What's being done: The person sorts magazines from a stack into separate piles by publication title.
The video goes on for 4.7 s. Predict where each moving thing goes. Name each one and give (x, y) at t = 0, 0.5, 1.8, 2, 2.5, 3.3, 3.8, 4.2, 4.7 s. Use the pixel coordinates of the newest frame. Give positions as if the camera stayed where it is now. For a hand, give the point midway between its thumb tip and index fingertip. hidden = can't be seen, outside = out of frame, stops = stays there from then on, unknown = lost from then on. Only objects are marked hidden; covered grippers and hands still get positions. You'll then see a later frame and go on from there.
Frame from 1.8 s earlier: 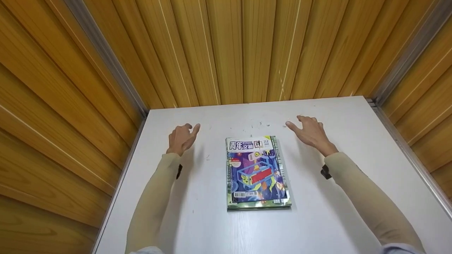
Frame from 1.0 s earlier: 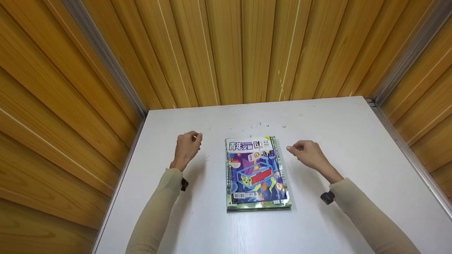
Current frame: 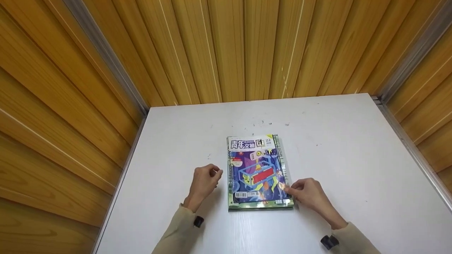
purple illustrated magazine: (258, 167) (258, 167) (258, 167) (258, 167) (258, 167) (258, 167) (259, 167) (258, 166) (253, 153)
left hand: (225, 174) (235, 189) (243, 195) (243, 194) (244, 196) (243, 191) (242, 192) (241, 190) (239, 175)
right hand: (291, 193) (292, 197) (290, 196) (289, 196) (289, 195) (287, 194) (286, 193) (285, 193) (278, 174)

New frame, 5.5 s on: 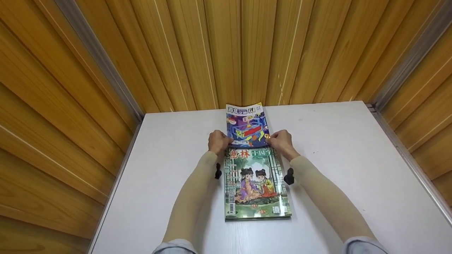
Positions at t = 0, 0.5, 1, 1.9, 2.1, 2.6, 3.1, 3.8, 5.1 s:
left hand: (234, 142) (234, 142) (234, 144) (235, 146) (234, 146) (233, 146) (232, 146) (227, 145) (225, 172)
right hand: (273, 143) (272, 143) (274, 144) (273, 145) (272, 146) (273, 146) (272, 146) (277, 149) (282, 175)

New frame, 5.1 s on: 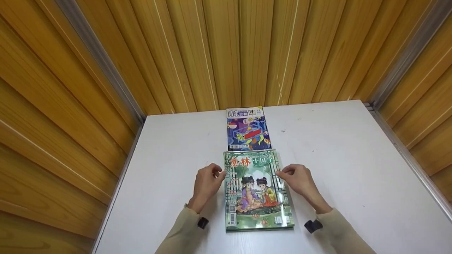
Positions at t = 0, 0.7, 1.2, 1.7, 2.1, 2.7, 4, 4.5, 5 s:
green magazine with two girls on the cover: (256, 188) (256, 188) (256, 188) (256, 187) (256, 187) (260, 188) (273, 173) (282, 159) (292, 146)
left hand: (228, 174) (233, 199) (235, 208) (235, 211) (236, 211) (239, 211) (254, 201) (263, 185) (275, 169)
right hand: (283, 176) (288, 197) (289, 207) (288, 212) (289, 215) (291, 213) (305, 198) (313, 183) (322, 168)

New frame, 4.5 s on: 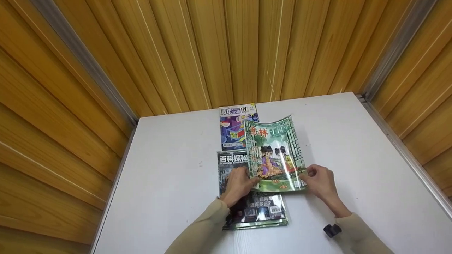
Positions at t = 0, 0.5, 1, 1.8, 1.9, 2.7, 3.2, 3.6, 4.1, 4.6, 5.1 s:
green magazine with two girls on the cover: (275, 155) (285, 141) (289, 131) (292, 125) stops
left hand: (257, 182) (268, 166) (275, 153) (280, 146) (280, 145) (282, 143) (281, 139) (276, 143) (263, 155) (240, 190) (229, 212)
right hand: (306, 177) (316, 162) (321, 149) (322, 139) (323, 139) (324, 138) (326, 140) (327, 142) (312, 164) (290, 195) (283, 209)

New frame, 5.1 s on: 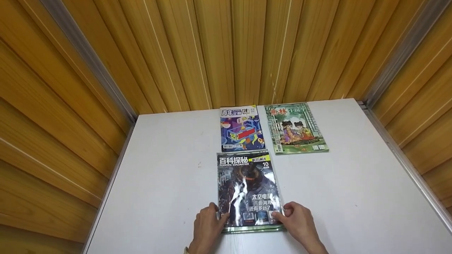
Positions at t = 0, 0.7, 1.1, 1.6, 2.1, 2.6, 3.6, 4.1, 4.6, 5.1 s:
black science magazine: (249, 188) (249, 188) (251, 188) (255, 188) (248, 178) (232, 167) (203, 146) (192, 139) (192, 133) (192, 132)
left hand: (227, 215) (231, 218) (234, 217) (236, 217) (230, 208) (213, 198) (188, 173) (180, 162) (178, 155) (177, 152)
right hand: (282, 214) (283, 217) (284, 216) (287, 214) (279, 204) (262, 190) (231, 164) (222, 155) (219, 147) (217, 145)

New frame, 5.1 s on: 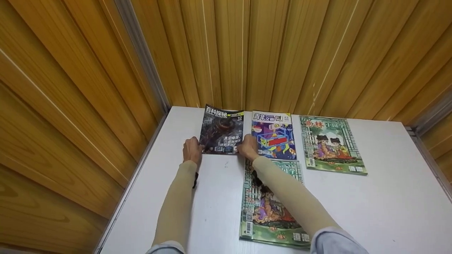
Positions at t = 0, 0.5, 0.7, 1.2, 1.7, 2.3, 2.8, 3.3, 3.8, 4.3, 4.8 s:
left hand: (205, 149) (205, 148) (204, 149) (213, 145) (231, 166) (245, 196) (247, 216) (251, 229) (253, 229) (253, 231) (257, 226)
right hand: (245, 148) (244, 148) (244, 149) (244, 151) (258, 164) (292, 193) (306, 220) (311, 231) (307, 236) (308, 234) (311, 233)

